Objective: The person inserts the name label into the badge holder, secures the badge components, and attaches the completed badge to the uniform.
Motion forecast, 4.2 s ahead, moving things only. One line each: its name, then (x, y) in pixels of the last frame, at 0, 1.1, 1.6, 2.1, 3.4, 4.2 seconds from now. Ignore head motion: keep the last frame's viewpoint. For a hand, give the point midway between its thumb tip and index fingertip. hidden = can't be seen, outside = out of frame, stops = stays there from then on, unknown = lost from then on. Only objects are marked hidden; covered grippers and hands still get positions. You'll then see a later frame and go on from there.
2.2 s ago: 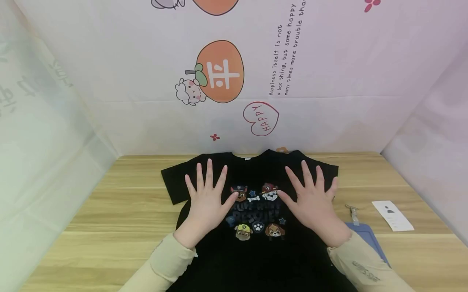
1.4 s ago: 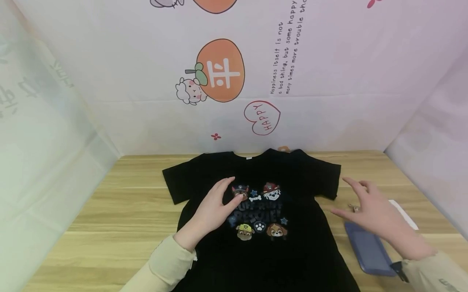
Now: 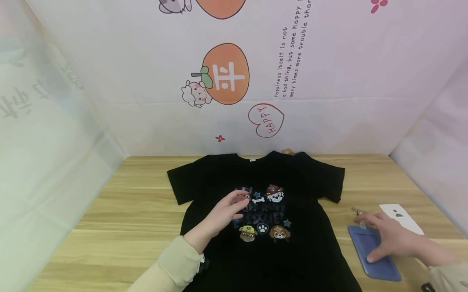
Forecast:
blue plastic badge holder: (374, 253) (376, 257) hidden hidden (279, 210) (269, 213)
metal badge clip with clear strap: (361, 217) (367, 222) hidden hidden (295, 192) (285, 195)
left hand: (253, 197) (253, 196) (255, 197) (261, 199) (269, 203) (268, 203)

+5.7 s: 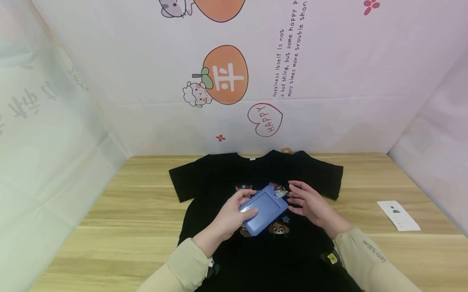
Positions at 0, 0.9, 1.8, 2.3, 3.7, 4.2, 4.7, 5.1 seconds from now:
blue plastic badge holder: (263, 210) (258, 213) (256, 213) (256, 208) (258, 204) (258, 200) (259, 202) (258, 203)
metal badge clip with clear strap: (281, 193) (279, 197) (274, 194) (272, 194) (262, 194) stops
left hand: (262, 200) (258, 203) (255, 197) (255, 195) (261, 192) (264, 191) (263, 192) (263, 196)
right hand: (293, 183) (291, 193) (285, 188) (283, 187) (270, 190) (269, 190) (266, 191) (266, 197)

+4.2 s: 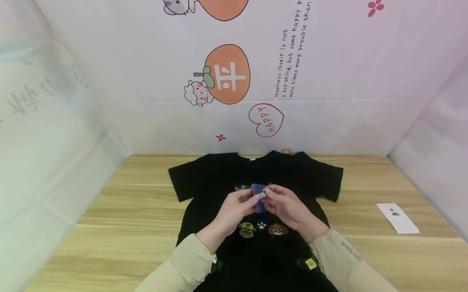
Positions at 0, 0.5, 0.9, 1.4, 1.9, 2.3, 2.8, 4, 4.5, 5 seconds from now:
blue plastic badge holder: (259, 200) (260, 203) (259, 204) (259, 208) (257, 209) (256, 210) (256, 210) (259, 210) (255, 201) (249, 196)
metal badge clip with clear strap: (262, 195) (262, 195) (261, 197) (260, 200) (259, 202) (259, 203) (259, 204) (260, 202) (257, 197) (263, 193)
left hand: (264, 192) (264, 193) (264, 196) (265, 200) (263, 201) (263, 202) (263, 204) (260, 201) (260, 199) (256, 195)
right hand: (270, 191) (266, 192) (267, 198) (268, 202) (267, 204) (267, 206) (267, 206) (272, 201) (270, 194) (277, 190)

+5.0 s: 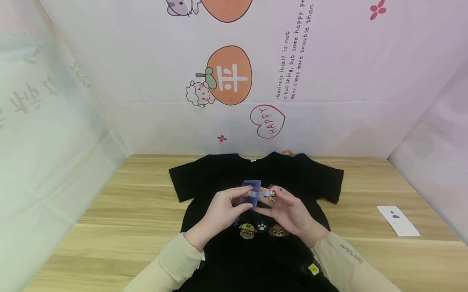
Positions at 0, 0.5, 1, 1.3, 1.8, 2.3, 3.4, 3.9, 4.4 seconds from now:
blue plastic badge holder: (250, 197) (247, 197) (246, 202) (247, 205) (249, 208) (249, 212) (243, 215) stops
metal badge clip with clear strap: (264, 194) (268, 193) (270, 194) (271, 195) (272, 196) (272, 200) (284, 201) (280, 215) (279, 215)
left hand: (258, 196) (257, 196) (256, 194) (254, 194) (250, 196) (250, 200) (245, 203) stops
right hand: (278, 191) (283, 191) (283, 191) (283, 192) (283, 193) (282, 194) (293, 195) (289, 208) (289, 207)

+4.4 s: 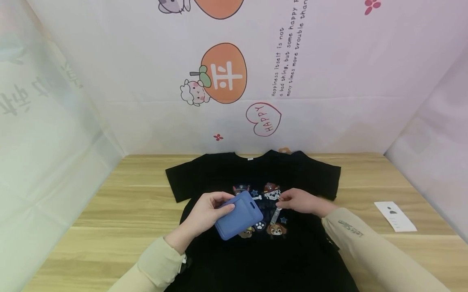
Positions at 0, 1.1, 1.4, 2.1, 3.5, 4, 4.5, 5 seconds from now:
blue plastic badge holder: (238, 215) (240, 216) (240, 216) (240, 216) (242, 221) (247, 223) (248, 227) (252, 226)
left hand: (240, 203) (242, 204) (241, 204) (242, 204) (247, 206) (252, 208) (255, 211) (245, 201)
right hand: (287, 205) (281, 205) (280, 204) (279, 196) (274, 218) (270, 226) (271, 227) (273, 221)

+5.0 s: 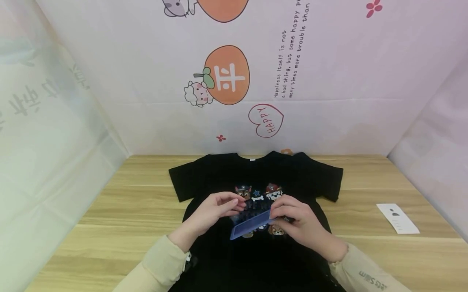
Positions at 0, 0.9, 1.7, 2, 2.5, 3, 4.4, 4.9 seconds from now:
blue plastic badge holder: (253, 225) (261, 209) (255, 209) (256, 209) (256, 210) (257, 211) (259, 214) (261, 214)
right hand: (274, 220) (282, 201) (280, 201) (280, 201) (280, 202) (281, 202) (287, 207) (288, 207)

